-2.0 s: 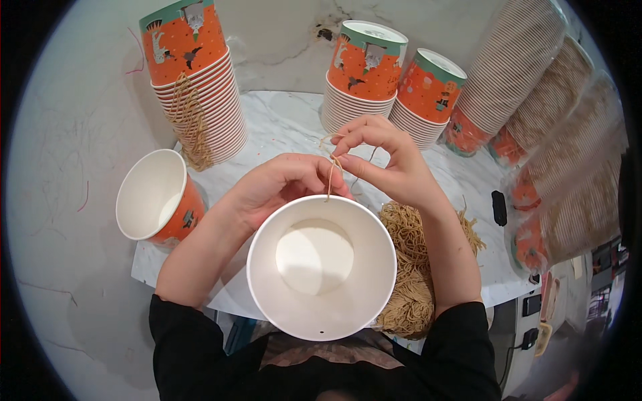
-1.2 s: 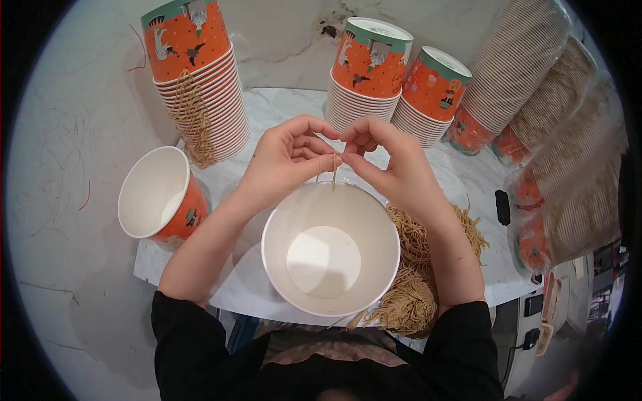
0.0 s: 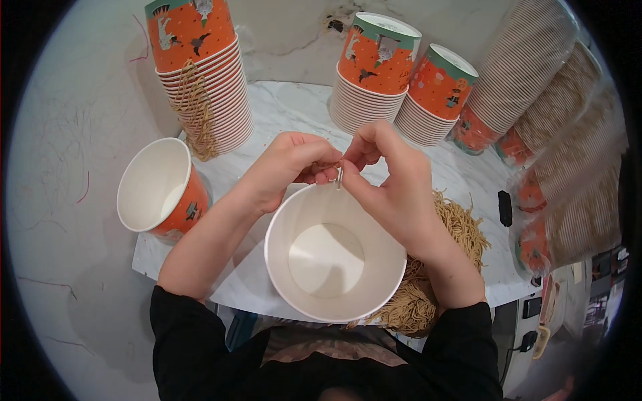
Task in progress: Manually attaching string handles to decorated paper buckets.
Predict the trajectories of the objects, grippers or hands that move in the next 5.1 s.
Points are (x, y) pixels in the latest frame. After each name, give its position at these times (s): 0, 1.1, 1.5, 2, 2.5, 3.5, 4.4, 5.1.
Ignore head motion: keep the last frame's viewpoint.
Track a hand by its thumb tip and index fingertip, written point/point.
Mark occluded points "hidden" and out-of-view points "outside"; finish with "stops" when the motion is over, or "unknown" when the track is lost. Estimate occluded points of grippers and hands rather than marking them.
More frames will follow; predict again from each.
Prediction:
tan twine string: (338, 170) (342, 160) (340, 159) (333, 157) (329, 158) (335, 157) (348, 161) (340, 167)
left hand: (332, 152)/(337, 166) (332, 140)/(340, 146) (337, 146)/(339, 155) (328, 140)/(329, 147) (317, 146)/(315, 138) (333, 139)/(337, 131) (329, 142)/(336, 133) (304, 134)/(306, 121)
right hand: (348, 167)/(358, 150) (352, 158)/(358, 153) (348, 158)/(357, 151) (337, 172)/(344, 167) (344, 183)/(347, 175) (337, 148)/(336, 146) (353, 147)/(350, 150) (345, 165)/(346, 167)

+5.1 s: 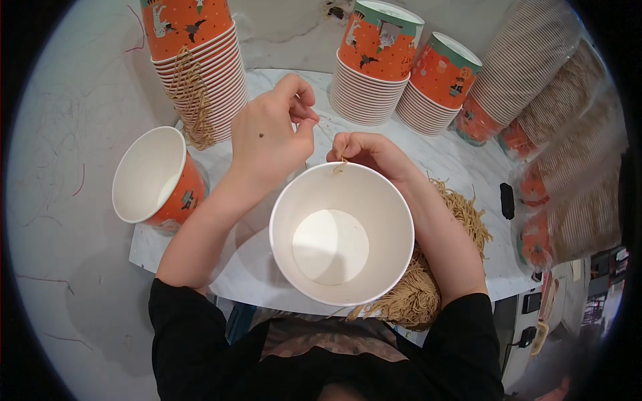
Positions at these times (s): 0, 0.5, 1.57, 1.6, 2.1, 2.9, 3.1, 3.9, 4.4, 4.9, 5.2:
tan twine string: (339, 153) (322, 141) (310, 157) (311, 157) (311, 146) (344, 128) (351, 132) (364, 144) (351, 142) (371, 139) (354, 143)
left hand: (303, 120)/(304, 106) (295, 126)/(298, 119) (276, 144)/(283, 138) (276, 143)/(283, 138) (282, 124)/(284, 121) (319, 147)/(319, 144) (316, 168)/(311, 160) (301, 178)/(299, 170) (344, 149)/(368, 96) (341, 142)/(338, 140) (340, 148)/(333, 156)
right hand: (345, 152)/(346, 154) (339, 147)/(339, 153) (337, 154)/(332, 160) (336, 154)/(332, 159) (335, 160)/(333, 168) (399, 94)/(393, 100) (418, 87)/(410, 93) (440, 87)/(431, 98) (363, 143)/(371, 108) (359, 150)/(363, 129) (365, 147)/(368, 141)

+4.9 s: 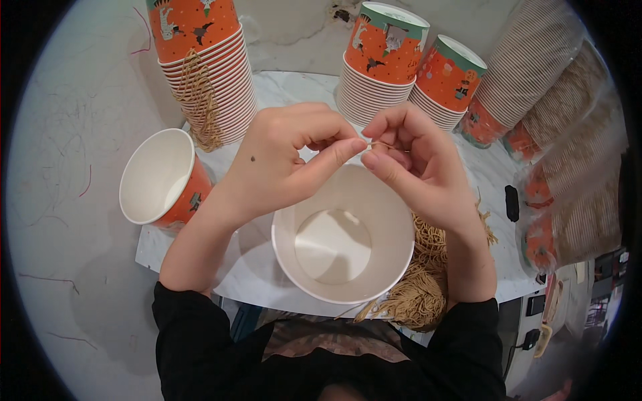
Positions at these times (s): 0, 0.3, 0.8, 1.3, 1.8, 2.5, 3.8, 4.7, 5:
orange decorated paper bucket: (342, 236) (342, 236) (342, 206) (363, 182) (361, 185) (352, 198) (377, 238) stops
tan twine string: (379, 143) (363, 147) (413, 160) (384, 162) (380, 162) (371, 163) (363, 166) (357, 159) (363, 160)
left hand: (350, 145)/(347, 143) (349, 151)/(341, 159) (336, 253)/(362, 230) (364, 180)/(367, 128) (358, 184)/(364, 134) (351, 151)/(365, 150) (352, 168)/(360, 144) (345, 163)/(343, 162) (343, 159)/(344, 151)
right hand: (367, 153)/(371, 133) (373, 151)/(376, 145) (424, 123)/(424, 119) (394, 146)/(398, 134) (388, 147)/(394, 137) (379, 153)/(380, 146) (380, 180)/(376, 164) (378, 145)/(377, 147) (373, 146)/(371, 144)

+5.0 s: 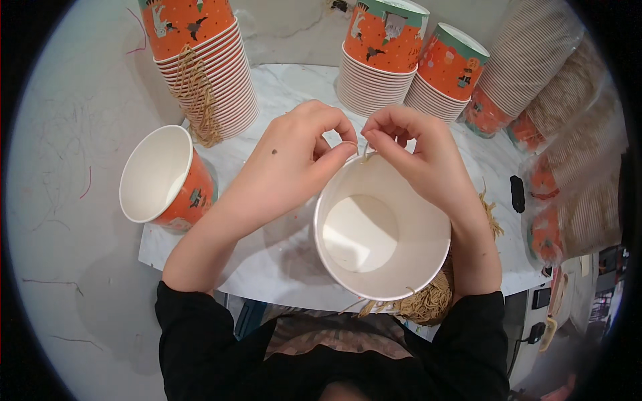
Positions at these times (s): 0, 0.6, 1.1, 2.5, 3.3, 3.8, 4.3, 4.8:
orange decorated paper bucket: (379, 228) (373, 222) (372, 222) (366, 222) (364, 221) (360, 215) (369, 212) (372, 214)
tan twine string: (364, 150) (357, 148) (354, 151) (354, 149) (351, 148) (351, 138) (363, 130) (363, 130)
left hand: (344, 150)/(344, 142) (342, 144)/(341, 137) (341, 147)/(344, 140) (351, 143)/(348, 142) (344, 146)/(344, 142) (344, 140)/(346, 133) (359, 128)/(361, 121) (360, 130)/(357, 121)
right hand: (374, 136)/(372, 134) (370, 144)/(367, 137) (367, 152)/(369, 140) (362, 157)/(369, 149) (362, 156)/(366, 150) (361, 151)/(363, 138) (374, 126)/(376, 121) (370, 129)/(374, 127)

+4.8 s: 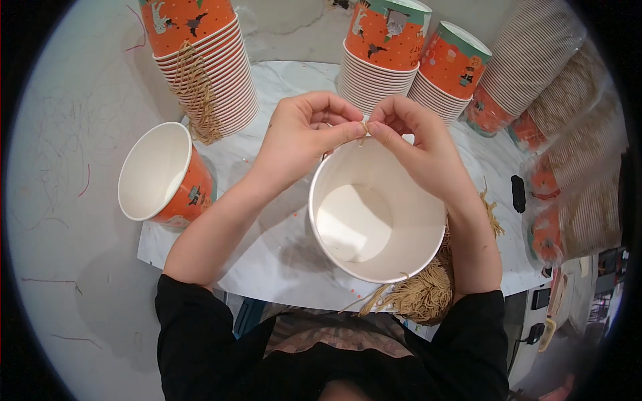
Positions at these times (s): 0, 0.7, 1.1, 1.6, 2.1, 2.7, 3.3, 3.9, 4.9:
orange decorated paper bucket: (373, 213) (370, 211) (369, 215) (369, 213) (368, 213) (368, 214) (368, 215) (369, 220) (372, 227)
tan twine string: (364, 128) (360, 135) (358, 143) (355, 141) (352, 141) (349, 140) (349, 148) stops
left hand: (361, 128)/(358, 119) (354, 133)/(346, 126) (351, 139)/(349, 139) (353, 131)/(347, 139) (341, 134)/(336, 139) (348, 121)/(340, 133) (341, 139)/(338, 142) (340, 146)/(338, 151) (345, 139)/(342, 148)
right hand: (372, 127)/(375, 125) (367, 135)/(368, 136) (365, 138)/(364, 137) (357, 152)/(365, 141) (369, 147)/(376, 142) (370, 154)/(375, 149) (367, 158)/(374, 153) (372, 161)/(378, 155) (372, 166)/(379, 160)

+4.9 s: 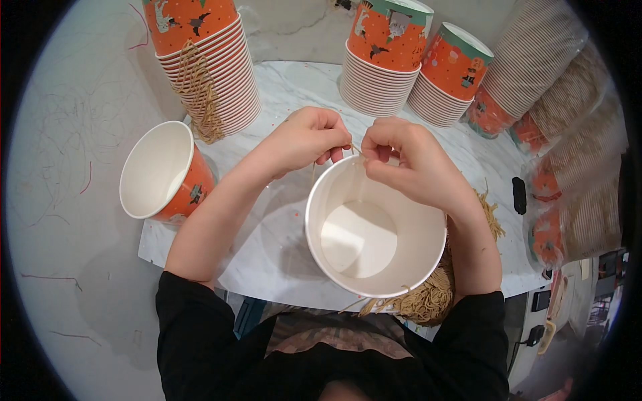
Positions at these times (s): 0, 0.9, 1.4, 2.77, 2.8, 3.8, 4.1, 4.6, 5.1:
orange decorated paper bucket: (373, 228) (366, 247) (365, 246) (353, 245) (352, 244) (344, 234) (346, 232) (352, 217) (359, 200)
tan twine string: (355, 149) (357, 157) (355, 161) (342, 151) (342, 151) (338, 142) (339, 140) (337, 134) (343, 268)
left hand: (348, 139)/(344, 148) (354, 136)/(350, 129) (354, 135)/(341, 132) (343, 130)/(329, 119) (342, 129)/(329, 118) (326, 116)/(314, 106) (326, 117)/(313, 107) (322, 117)/(309, 106) (357, 242)/(358, 196)
right hand: (374, 166)/(381, 160) (358, 145)/(364, 157) (351, 148)/(353, 159) (353, 153)/(352, 166) (353, 153)/(350, 166) (360, 160)/(361, 162) (362, 155)/(366, 159) (370, 138)/(369, 144) (368, 116)/(364, 123)

